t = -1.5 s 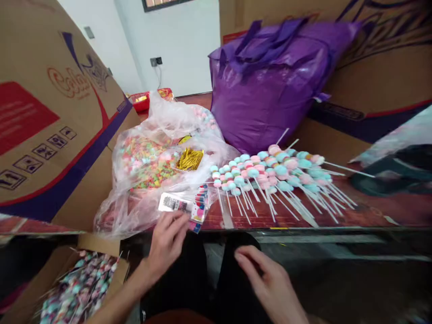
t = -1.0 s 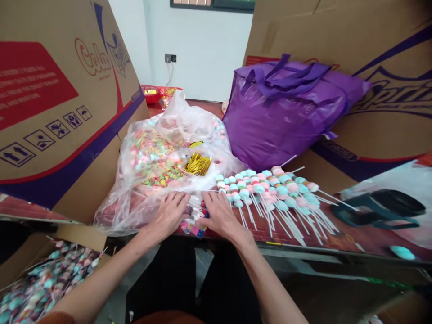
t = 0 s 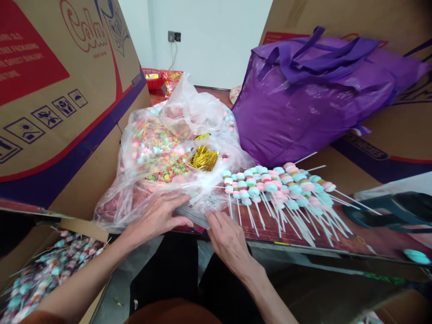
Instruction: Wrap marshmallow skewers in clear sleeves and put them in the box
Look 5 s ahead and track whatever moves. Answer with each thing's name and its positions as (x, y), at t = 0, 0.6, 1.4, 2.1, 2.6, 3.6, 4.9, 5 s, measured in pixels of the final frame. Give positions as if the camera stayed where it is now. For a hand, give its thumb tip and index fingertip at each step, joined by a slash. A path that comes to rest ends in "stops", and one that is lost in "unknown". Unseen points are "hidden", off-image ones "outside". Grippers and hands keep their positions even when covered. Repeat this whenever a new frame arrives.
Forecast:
stack of clear printed sleeves: (194, 216) (213, 221) (179, 185) (181, 183) (169, 176) (199, 163) stops
left hand: (189, 220)/(191, 199) (172, 188)/(184, 187) (179, 170)/(170, 163) (179, 168)/(173, 156) (168, 158)/(161, 148) (198, 154)/(201, 143) (202, 193)/(203, 188) (198, 206)/(189, 190)
right hand: (212, 222)/(204, 216) (228, 232)/(220, 223) (180, 196)/(180, 190) (193, 200)/(196, 190) (202, 193)/(200, 196) (226, 174)/(221, 177) (204, 209)/(200, 206) (204, 215)/(200, 218)

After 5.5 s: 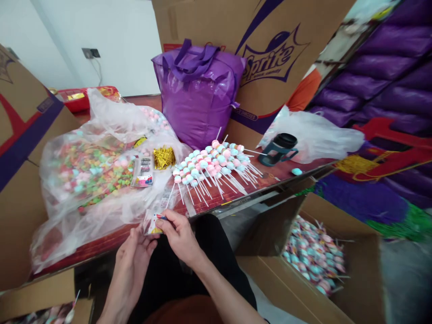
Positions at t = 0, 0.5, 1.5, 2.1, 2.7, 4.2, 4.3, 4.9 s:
clear printed sleeve: (153, 223) (151, 228) (142, 214) (135, 203) (131, 206) (133, 208) (132, 208) (128, 210)
pastel marshmallow skewer: hidden hidden hidden (174, 201) (167, 210) (167, 210) (166, 210) (162, 217)
left hand: (137, 228)/(147, 225) (147, 225)/(145, 223) (132, 206)/(130, 209) (125, 203)/(125, 205) (124, 199)/(124, 204) (122, 202)/(123, 211) (123, 203)/(123, 211) (119, 206)/(118, 213)
right hand: (159, 221)/(165, 233) (162, 221)/(163, 234) (201, 175)/(203, 177) (195, 213)/(192, 214) (191, 217)/(187, 220) (189, 225)/(184, 223) (189, 226)/(183, 223) (185, 232)/(180, 229)

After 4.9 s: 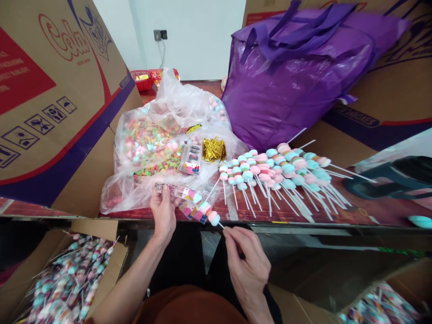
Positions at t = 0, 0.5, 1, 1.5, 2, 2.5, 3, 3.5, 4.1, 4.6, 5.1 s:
clear printed sleeve: (175, 191) (182, 194) (191, 194) (194, 193) (194, 193) (194, 193) (167, 191) (177, 180) (196, 178) (208, 187) (208, 197)
pastel marshmallow skewer: (206, 209) (201, 210) (199, 205) (198, 201) (198, 202) (195, 197) (170, 195) (177, 183) (195, 180) (206, 190) (207, 200)
gold twist tie: hidden hidden hidden hidden hidden hidden hidden hidden (186, 190) (192, 197) (200, 213)
left hand: (170, 184)/(166, 191) (177, 186)/(177, 188) (197, 193)/(198, 196) (202, 195)/(203, 198) (200, 194)/(202, 198) (204, 206)/(205, 208) (179, 209)/(185, 206) (180, 193)/(177, 199) (193, 189)/(187, 190) (202, 198)/(196, 202) (203, 210)/(200, 210)
right hand: (229, 234)/(225, 230) (222, 228)/(219, 229) (213, 228)/(205, 224) (207, 219)/(203, 222) (210, 231)/(205, 238) (202, 228)/(201, 240) (180, 216)/(180, 238) (215, 152)/(212, 152) (199, 193)/(196, 196) (206, 203)/(205, 211) (207, 213)/(207, 216)

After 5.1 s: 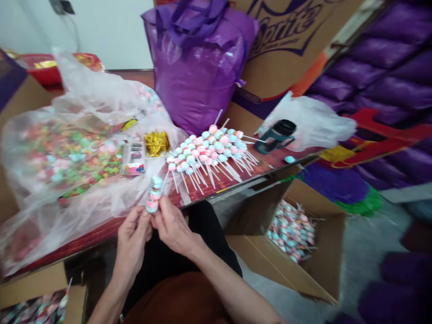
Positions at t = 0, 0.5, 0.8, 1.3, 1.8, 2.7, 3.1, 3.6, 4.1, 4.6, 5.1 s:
clear printed sleeve: (155, 195) (159, 184) (168, 185) (190, 201) (296, 203) hidden hidden hidden hidden hidden hidden
pastel marshmallow skewer: (154, 199) (158, 188) (168, 189) (190, 205) (294, 204) hidden hidden hidden hidden hidden hidden
gold twist tie: (150, 214) hidden hidden hidden (283, 211) hidden hidden hidden hidden hidden hidden
clear printed sleeve: hidden hidden hidden hidden hidden (157, 209) (165, 202) (159, 225) (148, 232) (183, 232) (150, 229)
left hand: (150, 211)/(150, 211) (164, 207)/(155, 207) (169, 205)/(167, 205) (189, 213)/(192, 229) (167, 182)/(172, 182) (130, 169)/(130, 168) (131, 157)/(138, 153) (155, 222)/(161, 228) (153, 227)/(151, 228) (140, 224)/(145, 225) (124, 208)/(132, 203)
right hand: (157, 211)/(157, 214) (167, 209)/(156, 204) (171, 209)/(166, 213) (202, 220)/(192, 224) (276, 213)/(271, 215) (166, 216)/(156, 217) (174, 204)/(173, 206) (169, 234)/(166, 236) (156, 230)/(153, 231) (184, 223)/(190, 208) (157, 229)/(151, 228)

